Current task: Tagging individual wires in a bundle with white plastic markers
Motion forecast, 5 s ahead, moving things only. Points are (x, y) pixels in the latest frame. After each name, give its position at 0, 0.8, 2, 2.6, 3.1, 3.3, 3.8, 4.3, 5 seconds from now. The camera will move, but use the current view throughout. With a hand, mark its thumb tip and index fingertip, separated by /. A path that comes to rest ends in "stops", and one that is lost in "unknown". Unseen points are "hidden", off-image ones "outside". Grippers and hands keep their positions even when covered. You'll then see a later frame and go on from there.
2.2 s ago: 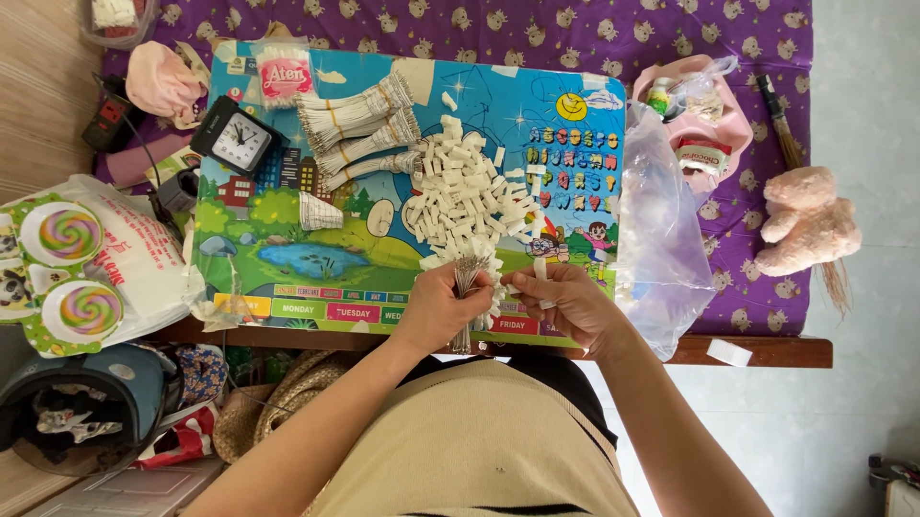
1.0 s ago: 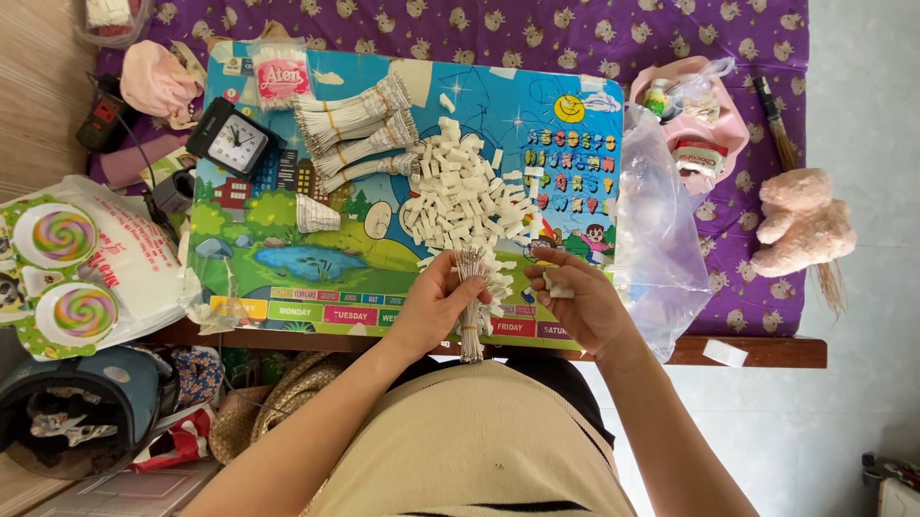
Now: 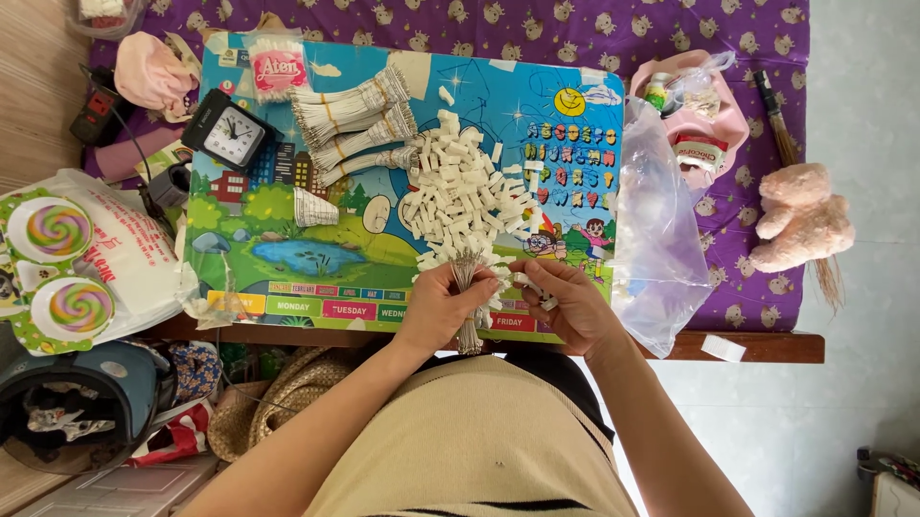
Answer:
handful of white plastic markers: (536, 292) (538, 279) (534, 286) (532, 278) (527, 275) (523, 275) (508, 271) (562, 277) (530, 272)
left hand: (496, 284)/(493, 278) (490, 287)/(486, 284) (486, 274)/(493, 267) (498, 282)/(498, 277) (493, 288)/(491, 290) (492, 285)/(492, 288) (500, 273)/(500, 287) (478, 266)/(483, 262) (497, 283)/(490, 281)
right hand: (532, 266)/(516, 264) (528, 287)/(528, 250) (525, 273)/(524, 248) (533, 278)/(523, 253) (528, 263)/(522, 250) (524, 265)/(519, 255) (512, 261)/(506, 254) (567, 254)/(558, 245) (528, 268)/(522, 248)

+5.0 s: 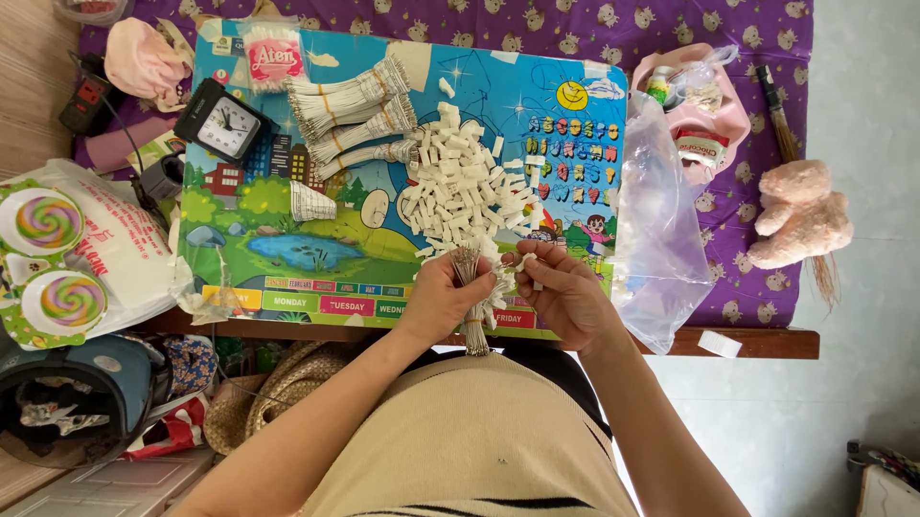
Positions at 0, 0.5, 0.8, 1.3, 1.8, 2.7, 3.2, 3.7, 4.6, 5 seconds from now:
handful of white plastic markers: (529, 269) (526, 265) (522, 264) (506, 265) (501, 267) (518, 267) (510, 269) hidden hidden hidden
left hand: (495, 279)/(489, 277) (494, 286)/(492, 287) (492, 281)/(493, 289) (485, 269)/(485, 276) (486, 271)/(484, 274) (493, 276)/(490, 275) (500, 275)/(486, 287) (501, 272)/(484, 289) (473, 257)/(477, 261) (474, 261)/(485, 257)
right hand: (527, 264)/(521, 244) (532, 261)/(524, 242) (527, 259)/(520, 240) (513, 263)/(508, 247) (507, 264)/(504, 247) (529, 272)/(523, 254) (526, 257)/(521, 258) (499, 257)/(498, 276) (501, 192)/(503, 183) (508, 160)/(506, 161)

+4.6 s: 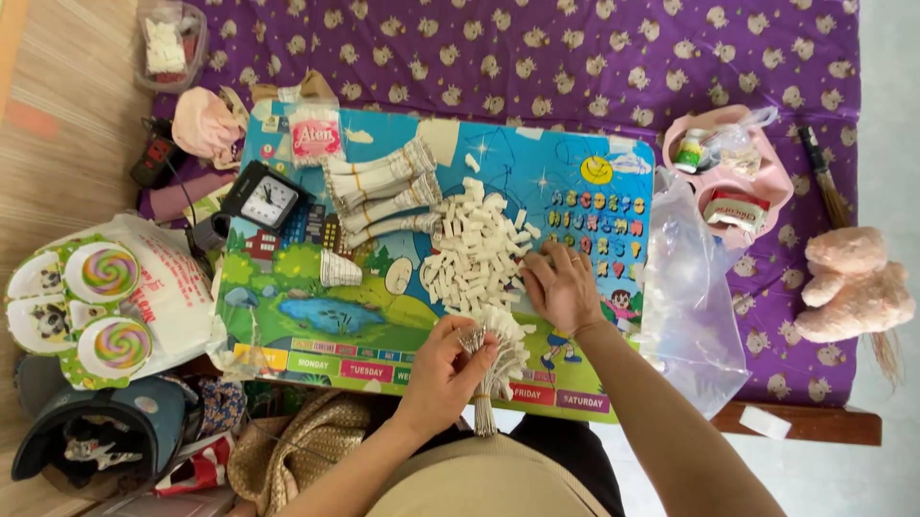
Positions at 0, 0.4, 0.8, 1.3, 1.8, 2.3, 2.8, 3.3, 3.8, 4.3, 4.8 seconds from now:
handful of white plastic markers: hidden (538, 243) (564, 294) (547, 334) (565, 375) (564, 374) (569, 378) (569, 375) (561, 373) (551, 376) (563, 366)
left hand: (491, 347)/(495, 349) (491, 351)/(503, 346) (499, 348)/(498, 350) (503, 350)/(500, 356) (513, 358)/(504, 358) (506, 354)/(506, 352) stops
right hand: (524, 269)/(526, 261) (531, 241)/(529, 241) (563, 263)/(545, 267) (549, 317)/(540, 320) (538, 348)/(531, 334) (534, 347)/(531, 340) (542, 348)/(533, 335) (540, 343)/(530, 332) (526, 340)/(518, 331) (524, 342)/(514, 336) (544, 327)/(534, 317)

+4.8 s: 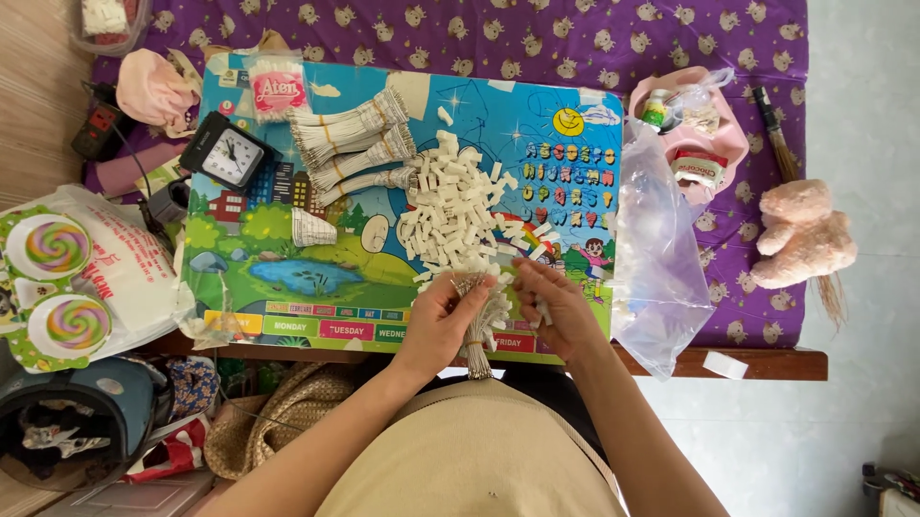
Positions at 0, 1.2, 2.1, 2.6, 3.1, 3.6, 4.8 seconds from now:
left hand: (486, 287)/(495, 288) (495, 292)/(485, 304) (485, 281)/(489, 283) (492, 301)/(489, 299) (497, 299)/(490, 305) (495, 296)/(488, 304) (493, 297)/(486, 311)
right hand: (525, 271)/(514, 264) (531, 277)/(521, 267) (544, 271)/(541, 269) (544, 282)/(536, 267) (518, 289)/(516, 276) (514, 288)/(513, 287) (529, 270)/(528, 277)

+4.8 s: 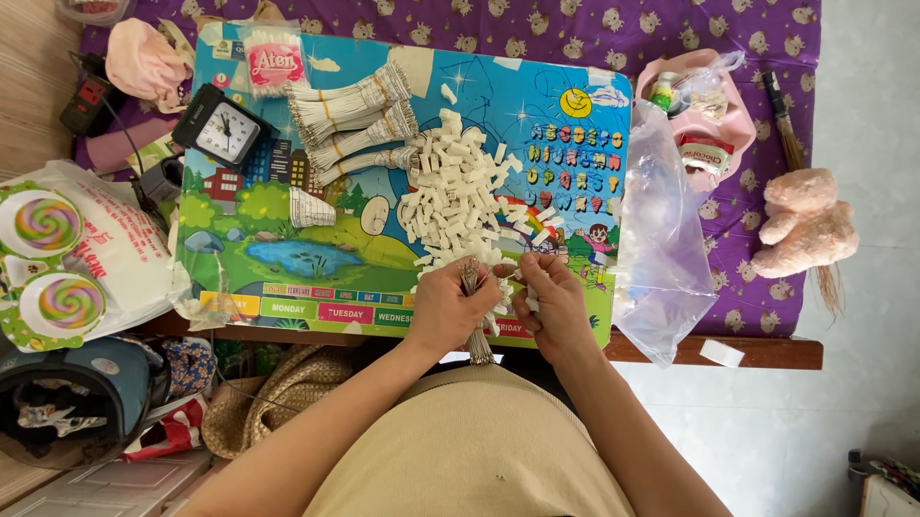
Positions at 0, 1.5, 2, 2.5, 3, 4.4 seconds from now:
handful of white plastic markers: (530, 299) (520, 305) (564, 292) (554, 303) (548, 302) (553, 295)
left hand: (492, 282)/(485, 297) (495, 278)/(487, 296) (491, 274)/(501, 284) (497, 288)/(493, 285) (499, 286)/(495, 284) (507, 283)/(504, 286)
right hand: (530, 255)/(527, 263) (514, 262)/(515, 270) (564, 263)/(555, 258) (537, 275)/(525, 258) (543, 257)/(528, 260) (540, 261)/(526, 255)

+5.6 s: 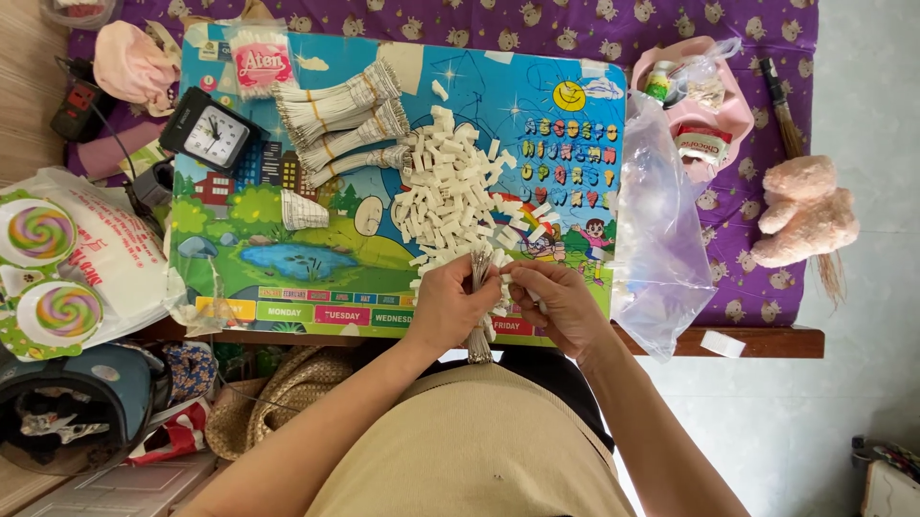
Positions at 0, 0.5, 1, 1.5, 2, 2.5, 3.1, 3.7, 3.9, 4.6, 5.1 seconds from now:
handful of white plastic markers: (535, 297) (554, 283) (551, 302) (548, 307) hidden hidden (556, 296) (538, 290) (535, 289) (559, 287) (574, 285)
right hand: (513, 274)/(503, 270) (548, 269)/(540, 250) (535, 276)/(520, 269) (522, 287)/(511, 279) (515, 286)/(507, 279) (515, 278)/(503, 273) (550, 277)/(549, 258) (536, 281)/(531, 270) (534, 291)/(524, 273) (519, 297)/(511, 282) (579, 283)/(572, 256)

